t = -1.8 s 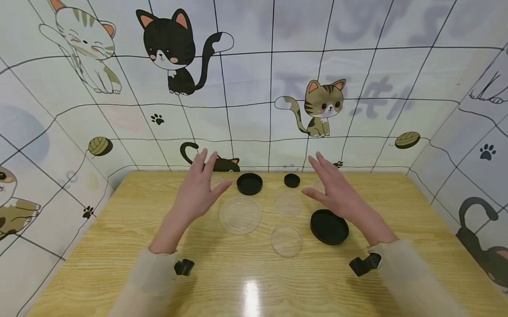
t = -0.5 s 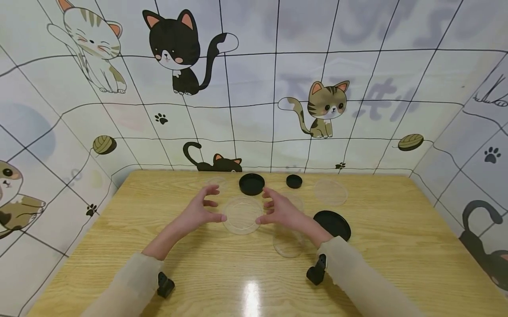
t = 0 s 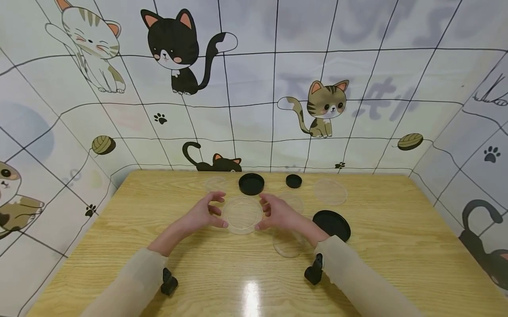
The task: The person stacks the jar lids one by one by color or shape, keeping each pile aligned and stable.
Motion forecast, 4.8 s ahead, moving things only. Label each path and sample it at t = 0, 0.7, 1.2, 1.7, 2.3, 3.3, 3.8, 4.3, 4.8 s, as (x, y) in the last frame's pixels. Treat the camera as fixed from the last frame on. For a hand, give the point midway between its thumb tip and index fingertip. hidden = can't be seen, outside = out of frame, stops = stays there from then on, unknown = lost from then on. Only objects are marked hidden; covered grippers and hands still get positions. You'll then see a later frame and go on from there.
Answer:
large clear plastic lid: (242, 216) (241, 215) (241, 217) (238, 223) (230, 238) (229, 245) (229, 246) (230, 247) (238, 240)
left hand: (229, 209) (228, 215) (229, 217) (224, 224) (217, 238) (216, 246) (216, 246) (217, 246) (216, 242)
right hand: (261, 210) (258, 215) (258, 216) (256, 221) (249, 236) (248, 244) (249, 244) (249, 244) (253, 237)

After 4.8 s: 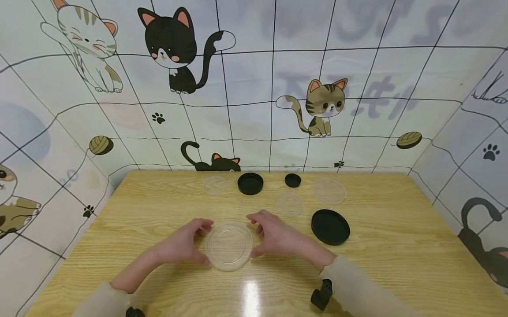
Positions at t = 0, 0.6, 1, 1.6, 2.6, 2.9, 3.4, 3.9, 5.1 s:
left hand: (215, 242) (239, 208) (268, 191) (297, 181) (319, 185) (324, 185) (325, 188) (325, 191) (327, 186)
right hand: (252, 237) (291, 204) (318, 191) (338, 182) (349, 190) (347, 192) (345, 194) (346, 195) (349, 190)

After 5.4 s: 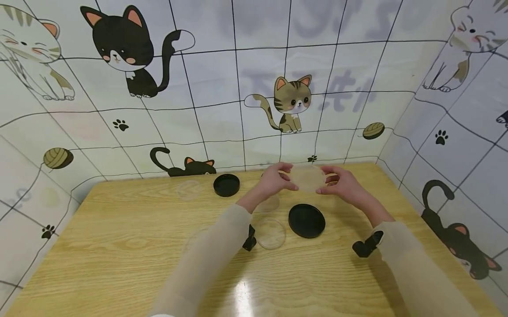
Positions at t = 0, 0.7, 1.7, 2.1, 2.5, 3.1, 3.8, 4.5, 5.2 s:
medium clear plastic lid: (307, 179) (270, 189) (218, 221) (204, 235) (199, 246) (198, 248) (200, 249) (200, 250) (209, 248)
left hand: (299, 177) (260, 190) (208, 225) (194, 238) (190, 248) (190, 251) (192, 252) (193, 249) (227, 216)
right hand: (322, 179) (287, 189) (236, 220) (222, 231) (215, 240) (216, 243) (217, 245) (217, 241) (255, 214)

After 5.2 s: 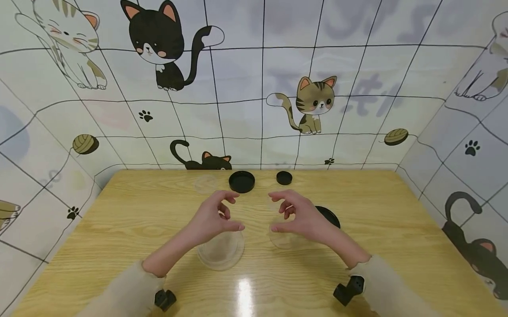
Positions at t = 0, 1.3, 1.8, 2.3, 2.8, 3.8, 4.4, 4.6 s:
small frosted plastic lid: (279, 203) (279, 203) (279, 203) (282, 200) (282, 200) (286, 194) (263, 205) (254, 210)
left hand: (244, 212) (274, 193) (275, 196) (275, 199) (276, 200) (278, 192) (256, 204) (246, 210)
right hand: (272, 212) (296, 196) (295, 199) (293, 200) (293, 200) (298, 193) (277, 204) (267, 209)

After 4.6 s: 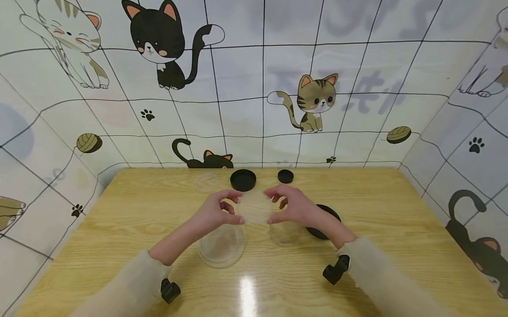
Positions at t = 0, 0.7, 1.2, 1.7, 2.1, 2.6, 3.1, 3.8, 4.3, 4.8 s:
small frosted plastic lid: (255, 208) (226, 227) (218, 237) (216, 239) (216, 240) (215, 240) (216, 240) (220, 238) stops
left hand: (247, 208) (217, 229) (210, 237) (208, 239) (208, 241) (208, 241) (208, 242) (218, 229) (239, 224) (266, 225)
right hand: (268, 207) (239, 224) (230, 232) (228, 235) (227, 236) (227, 236) (228, 236) (241, 217) (269, 212) (293, 218)

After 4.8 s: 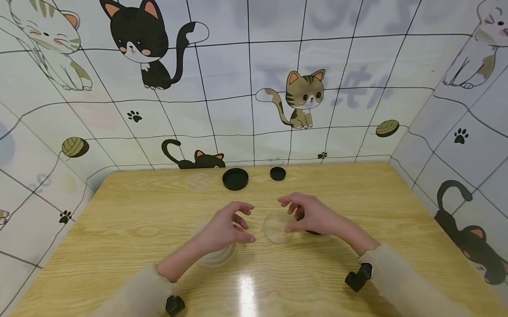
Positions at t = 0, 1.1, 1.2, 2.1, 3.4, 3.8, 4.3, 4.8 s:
small clear yellowish lid: (278, 228) (278, 228) (278, 228) (277, 228) (273, 224) (256, 224) (226, 232) (210, 237)
left hand: (258, 224) (271, 228) (271, 228) (271, 228) (266, 225) (249, 226) (219, 233) (204, 238)
right hand: (285, 215) (292, 223) (291, 224) (288, 226) (285, 223) (270, 223) (240, 228) (224, 233)

